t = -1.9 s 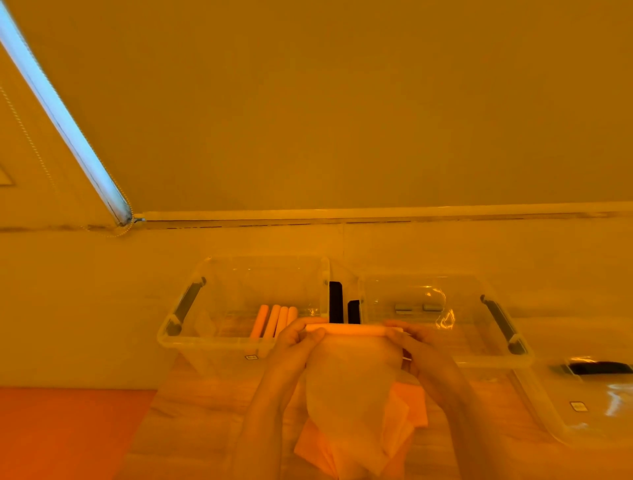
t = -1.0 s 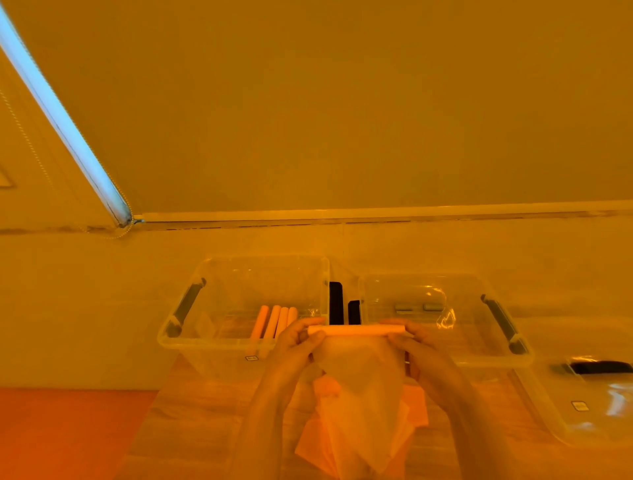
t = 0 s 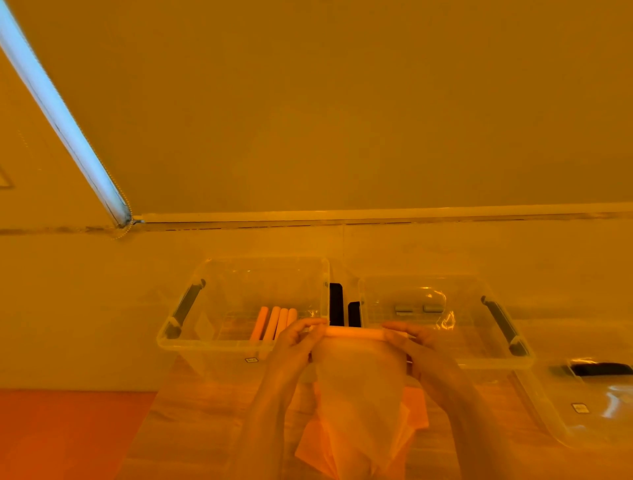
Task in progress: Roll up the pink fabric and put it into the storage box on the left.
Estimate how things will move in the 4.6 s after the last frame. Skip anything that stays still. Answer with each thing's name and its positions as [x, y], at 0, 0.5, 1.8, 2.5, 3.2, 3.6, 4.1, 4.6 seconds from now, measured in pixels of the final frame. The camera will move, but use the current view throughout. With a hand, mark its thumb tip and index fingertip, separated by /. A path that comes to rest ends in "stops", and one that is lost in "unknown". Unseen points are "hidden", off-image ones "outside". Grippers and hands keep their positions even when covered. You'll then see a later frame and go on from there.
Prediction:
left hand: [325, 322]/[330, 316] [325, 332]/[331, 321] [327, 332]/[331, 322] [328, 330]/[331, 321] [327, 331]/[333, 322] [329, 331]/[333, 324] [331, 330]/[335, 329] [331, 328]/[337, 323]

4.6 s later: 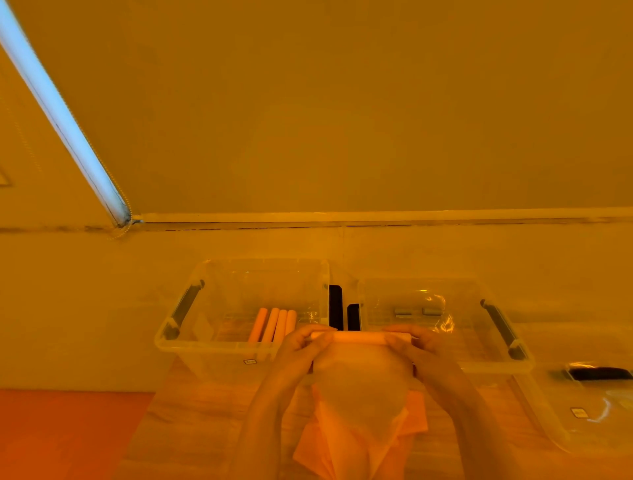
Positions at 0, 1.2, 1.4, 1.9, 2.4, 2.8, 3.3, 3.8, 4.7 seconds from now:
pink fabric strip: [362, 374] [363, 374] [362, 373] [362, 373] [365, 371] [367, 369] [367, 371] [370, 372] [375, 369]
left hand: [330, 330]/[336, 326] [320, 322]/[332, 321] [322, 321]/[334, 319] [328, 330]/[334, 322] [331, 329]/[333, 325] [329, 329]/[335, 321] [328, 328]/[334, 324] [329, 325]/[337, 323] [335, 336]/[341, 327]

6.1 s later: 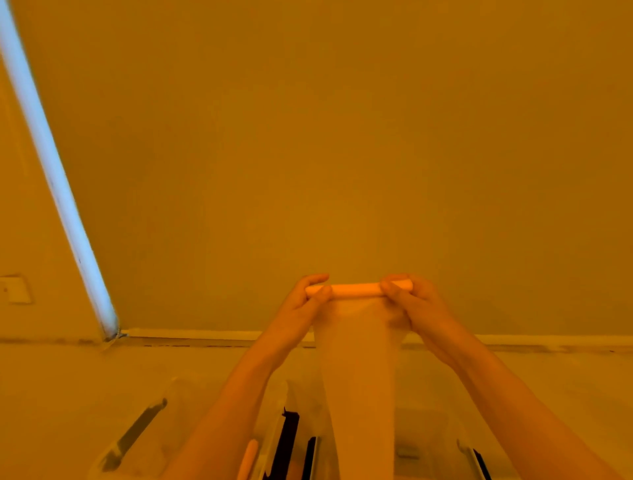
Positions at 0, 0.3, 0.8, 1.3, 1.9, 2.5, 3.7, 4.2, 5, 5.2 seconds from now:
pink fabric strip: [359, 351] [361, 343] [369, 343] [366, 355] [367, 360] [374, 360] [366, 373] [357, 372] [370, 365] [364, 364]
left hand: [330, 284]/[332, 271] [336, 284]/[325, 258] [344, 284]/[345, 281] [327, 272]/[338, 270] [328, 278]/[336, 273] [333, 284]/[337, 270] [323, 294]/[327, 299] [325, 292]/[331, 283] [332, 294]/[333, 286] [334, 295]/[337, 284]
right hand: [381, 284]/[378, 283] [380, 279]/[377, 280] [389, 281]/[385, 277] [378, 283]/[377, 277] [383, 276]/[382, 277] [383, 278]/[380, 272] [379, 294]/[375, 289] [381, 293]/[379, 296] [393, 288]/[387, 285] [395, 289]/[390, 287]

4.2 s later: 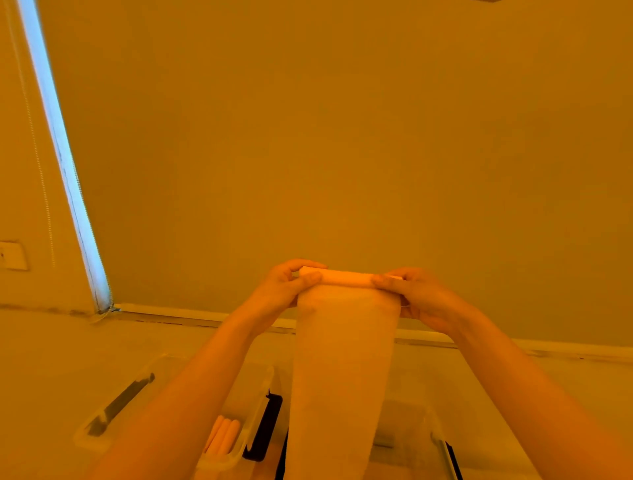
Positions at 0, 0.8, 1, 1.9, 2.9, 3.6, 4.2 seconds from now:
pink fabric strip: [343, 351] [356, 346] [350, 345] [358, 343] [350, 347] [358, 352] [362, 351]
left hand: [319, 275]/[326, 267] [326, 279]/[328, 272] [327, 279]/[332, 270] [330, 284]/[335, 274] [330, 280]/[335, 276] [330, 283]/[337, 282] [333, 287]/[337, 287]
right hand: [372, 281]/[370, 284] [383, 278]/[378, 274] [385, 279]/[380, 276] [384, 278]/[382, 281] [379, 294]/[377, 280] [379, 296]/[380, 270] [378, 300]/[376, 281]

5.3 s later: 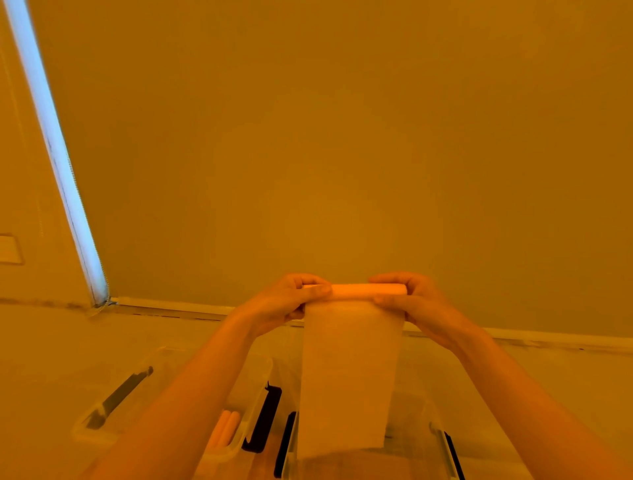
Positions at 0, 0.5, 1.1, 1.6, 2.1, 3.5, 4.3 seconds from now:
pink fabric strip: [350, 348] [364, 338] [357, 340] [355, 329] [359, 329] [352, 314] [350, 311]
left hand: [333, 290]/[338, 294] [330, 290]/[334, 286] [336, 298]/[343, 287] [335, 300]/[341, 280] [333, 282]/[343, 293] [328, 286]/[337, 287] [327, 285]/[336, 282]

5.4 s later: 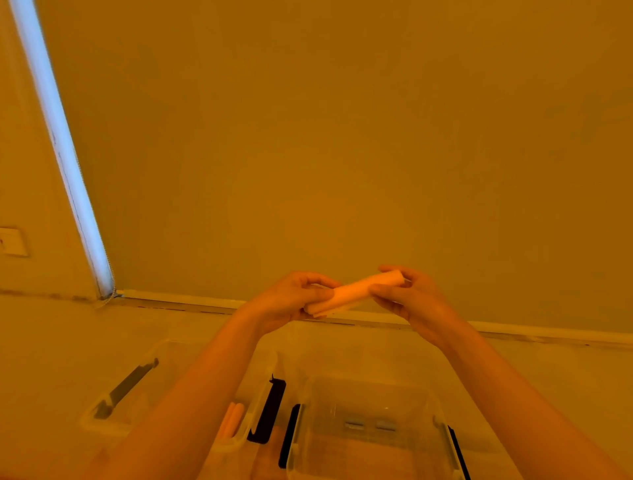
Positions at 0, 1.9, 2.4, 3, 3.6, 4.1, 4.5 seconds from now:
pink fabric strip: [355, 293] [219, 450] [219, 452] [219, 454] [218, 453] [223, 438] [223, 438]
right hand: [373, 290]/[376, 269] [209, 405]/[209, 403] unknown

